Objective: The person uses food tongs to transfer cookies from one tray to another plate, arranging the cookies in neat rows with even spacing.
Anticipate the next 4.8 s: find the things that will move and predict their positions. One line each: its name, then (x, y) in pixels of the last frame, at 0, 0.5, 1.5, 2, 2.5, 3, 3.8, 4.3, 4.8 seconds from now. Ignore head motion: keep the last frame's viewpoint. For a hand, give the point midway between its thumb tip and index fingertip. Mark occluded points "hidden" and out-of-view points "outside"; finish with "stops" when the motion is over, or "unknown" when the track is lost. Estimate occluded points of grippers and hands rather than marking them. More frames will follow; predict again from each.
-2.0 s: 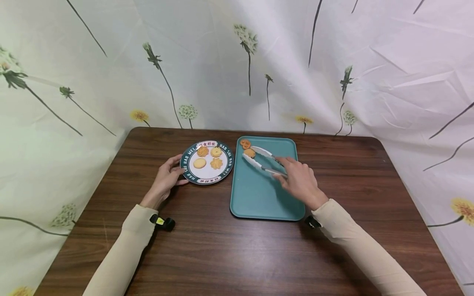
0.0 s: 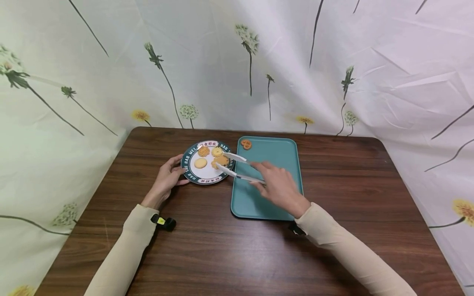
white-tipped food tongs: (243, 169) (233, 175) (223, 179) (220, 180) stops
round chocolate chip cookie: (221, 160) (212, 166) (201, 172) (199, 173) (198, 173) stops
right hand: (240, 174) (230, 178) (220, 182) (217, 183) stops

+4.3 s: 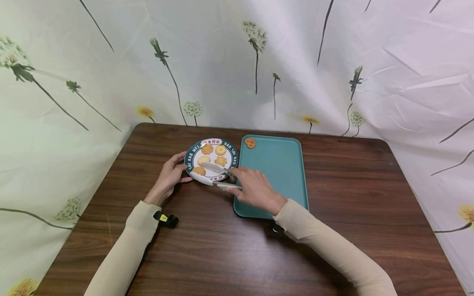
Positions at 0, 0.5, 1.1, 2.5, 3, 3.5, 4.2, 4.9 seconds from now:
white-tipped food tongs: (221, 178) (222, 178) (231, 175) (238, 172) (240, 168) (250, 158) (265, 153) (269, 153)
right hand: (217, 181) (218, 181) (226, 178) (233, 175) (234, 170) (245, 161) (258, 155) (263, 154)

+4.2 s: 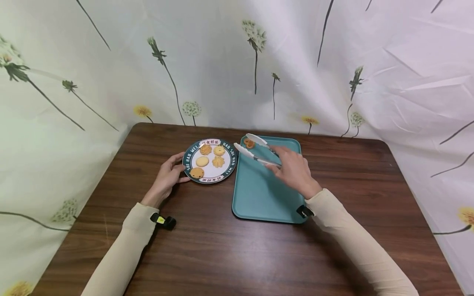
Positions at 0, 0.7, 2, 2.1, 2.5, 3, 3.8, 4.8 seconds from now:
white-tipped food tongs: (264, 154) (268, 154) (270, 153) (270, 154) (271, 154) (272, 154) (267, 160) (260, 168)
brown pretzel-shaped cookie: (249, 143) (249, 143) (252, 142) (252, 142) (252, 143) (252, 144) (245, 148) (237, 156)
right hand: (257, 156) (262, 155) (265, 157) (265, 157) (265, 157) (267, 158) (263, 163) (256, 173)

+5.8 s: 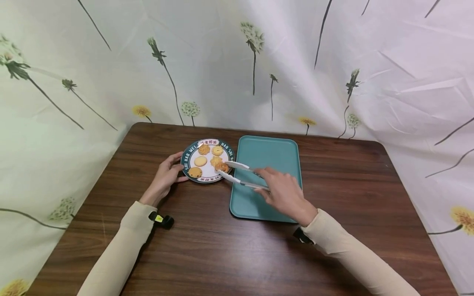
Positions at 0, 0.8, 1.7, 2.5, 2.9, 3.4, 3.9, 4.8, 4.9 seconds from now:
brown pretzel-shaped cookie: (222, 168) (217, 171) (215, 172) stops

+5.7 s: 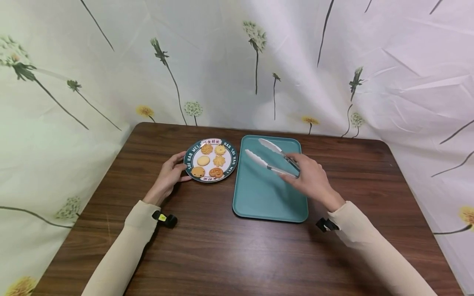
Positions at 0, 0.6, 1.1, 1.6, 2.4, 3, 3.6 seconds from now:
white-tipped food tongs: (277, 162) (302, 159) (318, 158) (324, 159) (322, 166) stops
right hand: (273, 164) (299, 163) (312, 163) (319, 164) (316, 171) (317, 173) (318, 176)

